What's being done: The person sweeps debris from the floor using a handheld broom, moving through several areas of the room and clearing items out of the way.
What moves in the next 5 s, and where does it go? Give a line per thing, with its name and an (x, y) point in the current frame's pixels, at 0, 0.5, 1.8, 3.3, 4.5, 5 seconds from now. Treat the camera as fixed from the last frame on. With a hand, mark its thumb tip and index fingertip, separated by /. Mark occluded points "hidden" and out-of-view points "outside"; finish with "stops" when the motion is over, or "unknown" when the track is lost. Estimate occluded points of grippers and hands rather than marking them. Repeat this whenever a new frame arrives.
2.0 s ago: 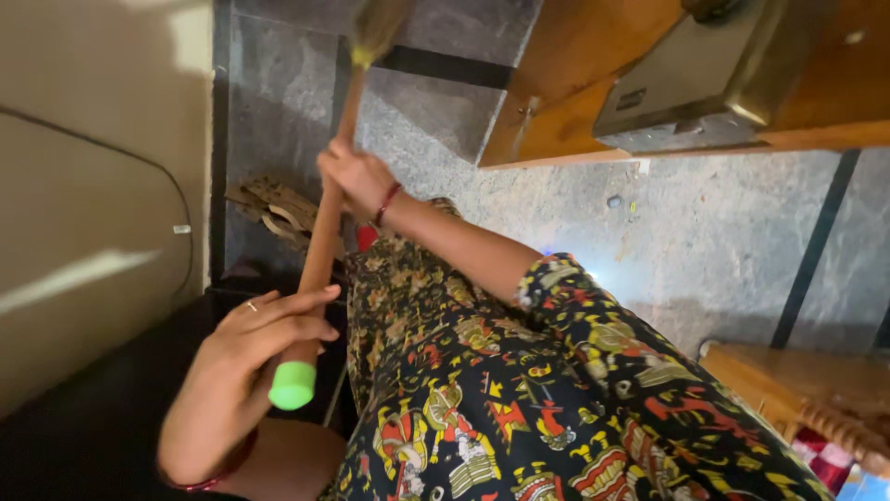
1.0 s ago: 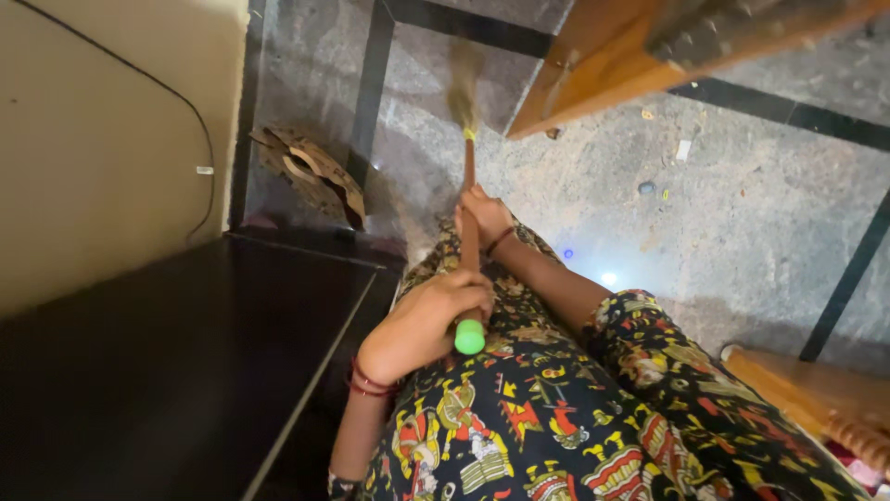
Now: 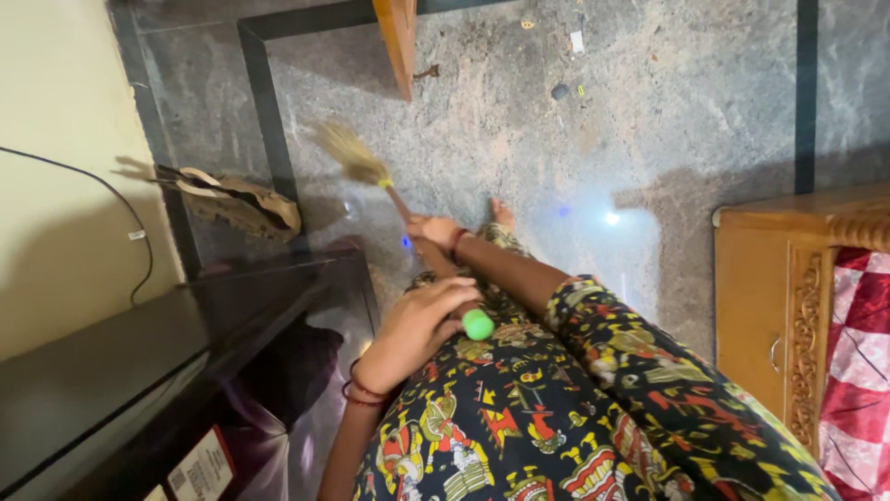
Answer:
grass broom with brown handle and green cap: (409, 220) (528, 183) (607, 206) (680, 195) (594, 210) (653, 151)
left hand: (463, 323)/(475, 291) (598, 290)/(616, 271) (761, 285)/(801, 274) (861, 270)/(878, 244) (799, 254)/(820, 236) (812, 270)/(852, 258)
right hand: (404, 231)/(403, 232) (514, 209)/(515, 205) (608, 234)/(599, 225) (666, 225)/(662, 222) (598, 236)/(593, 232) (633, 173)/(631, 167)

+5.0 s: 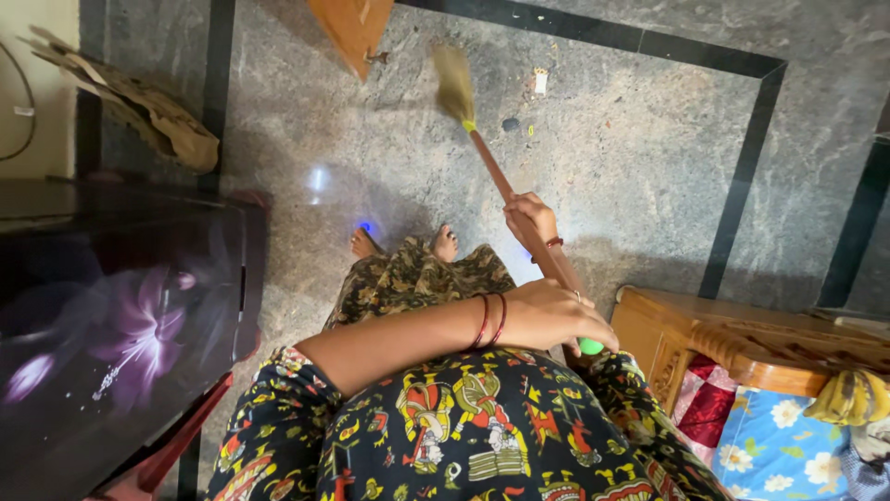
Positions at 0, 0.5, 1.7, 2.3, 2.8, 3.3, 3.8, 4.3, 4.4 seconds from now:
grass broom with brown handle and green cap: (508, 195) (395, 231) (433, 124) (489, 74) (509, 15) (512, 189) (463, 171) (485, 69) (486, 62)
left hand: (581, 350)/(614, 350) (529, 362)/(563, 347) (512, 206)/(538, 196) (504, 206)/(524, 193) (419, 170)/(464, 164) (405, 177)/(442, 190) (399, 142)/(423, 161) (350, 76)/(399, 67) (359, 80)/(397, 72)
right hand: (508, 215)/(507, 209) (425, 259)/(423, 256) (436, 157)/(437, 150) (479, 107)/(484, 104) (504, 70)/(519, 67) (504, 220)/(511, 221) (448, 199)/(453, 194) (458, 115)/(463, 101) (469, 106)/(475, 89)

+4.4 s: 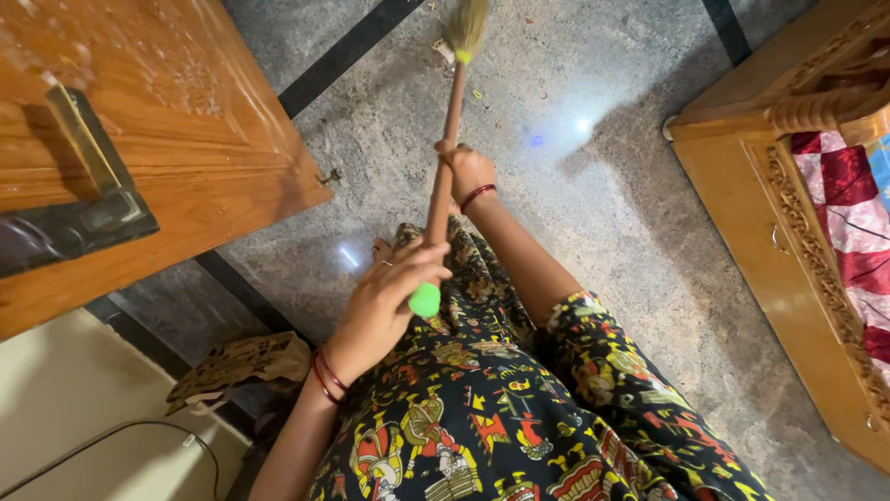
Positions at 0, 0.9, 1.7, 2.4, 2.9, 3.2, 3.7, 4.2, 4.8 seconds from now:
grass broom with brown handle and green cap: (448, 150) (460, 228) (447, 202) (402, 262) (381, 184) (374, 189) (447, 283) (372, 259) (424, 288)
left hand: (417, 295)/(440, 272) (400, 321)/(434, 300) (391, 368)/(416, 355) (337, 352)/(356, 322) (303, 328)/(318, 303) (298, 373)/(315, 345) (337, 442)/(351, 430) (303, 369)/(327, 348) outside
right hand: (446, 166)/(438, 151) (442, 244)/(440, 232) (433, 206)/(443, 188) (393, 266)/(399, 256) (378, 203)/(377, 192) (380, 197)/(379, 184) (448, 282)/(453, 271) (367, 267)/(367, 257) (397, 279)/(427, 262)

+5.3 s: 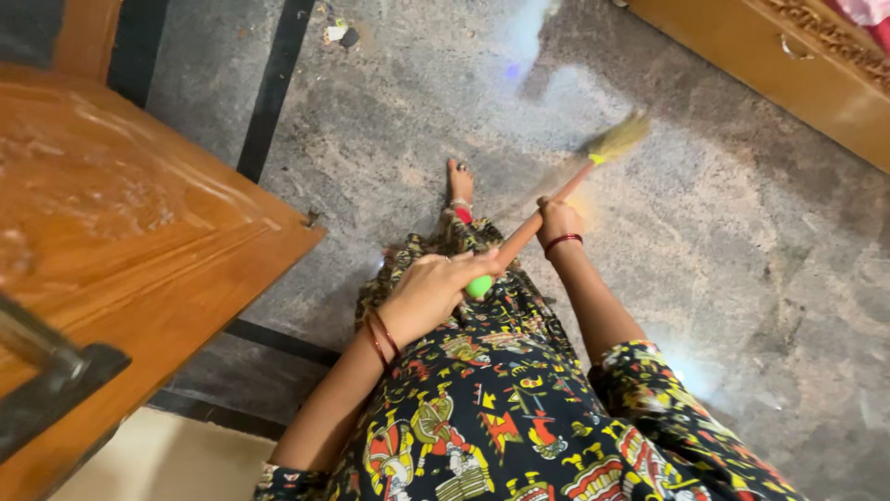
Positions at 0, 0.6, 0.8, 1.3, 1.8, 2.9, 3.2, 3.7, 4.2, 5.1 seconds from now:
grass broom with brown handle and green cap: (548, 212) (497, 81) (461, 83) (550, 74) (550, 129) (508, 92) (604, 79) (522, 62) outside outside
left hand: (469, 283)/(498, 265) (486, 196)/(509, 180) (484, 201)/(496, 191) (624, 236)/(638, 225) (553, 221)/(565, 219) (569, 253)/(609, 245) (577, 192)/(634, 172) (563, 149)/(592, 134) outside outside
right hand: (543, 216)/(541, 210) (493, 112)/(488, 111) (458, 112)/(455, 113) (532, 71)/(526, 52) (544, 146)/(538, 145) (484, 63)/(478, 53) (589, 96)/(593, 84) (509, 101)/(508, 89) outside outside

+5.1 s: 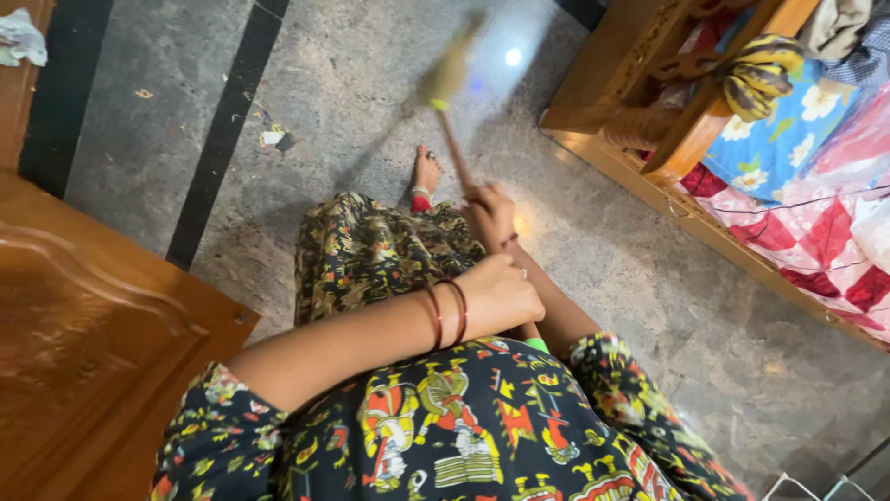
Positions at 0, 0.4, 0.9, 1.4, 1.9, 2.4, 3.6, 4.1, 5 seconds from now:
grass broom with brown handle and green cap: (467, 188) (416, 156) (571, 150) (569, 149) (488, 38) outside outside outside outside
left hand: (522, 312)/(517, 317) (554, 262)/(578, 249) (611, 287)/(644, 279) (603, 243)/(607, 251) (520, 157)/(517, 169) (505, 68)/(520, 68) outside outside outside
right hand: (462, 210)/(469, 201) (402, 183)/(408, 173) (551, 151)/(565, 149) (555, 156)/(564, 154) (477, 81)/(481, 75) (365, 27)/(363, 31) (800, 6)/outside unknown

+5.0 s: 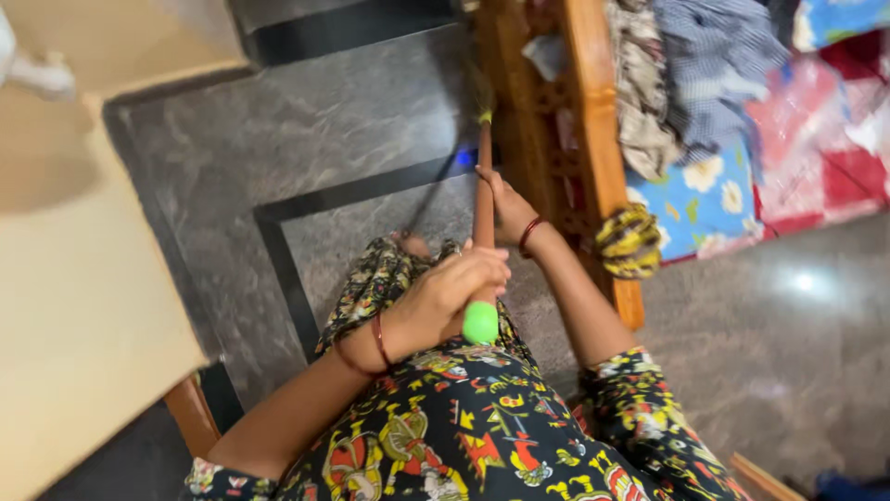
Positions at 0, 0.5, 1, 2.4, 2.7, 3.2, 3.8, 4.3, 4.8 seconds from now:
grass broom with brown handle and green cap: (484, 192) (394, 171) (301, 250) (178, 275) (133, 171) (178, 190) (225, 306) (212, 310) (124, 172)
left hand: (493, 299)/(500, 275) (412, 269)/(413, 247) (366, 294)/(364, 280) (158, 283)/(135, 252) (127, 195)/(81, 154) (191, 191)/(183, 181) (212, 255)/(208, 253) (182, 295)/(166, 280) (144, 202)/(115, 185)
right hand: (480, 225)/(479, 168) (405, 179)/(398, 163) (348, 250)/(328, 252) (249, 252)/(240, 260) (194, 153)/(191, 164) (233, 174)/(235, 176) (280, 278)/(279, 284) (262, 277)/(257, 285) (164, 135)/(164, 140)

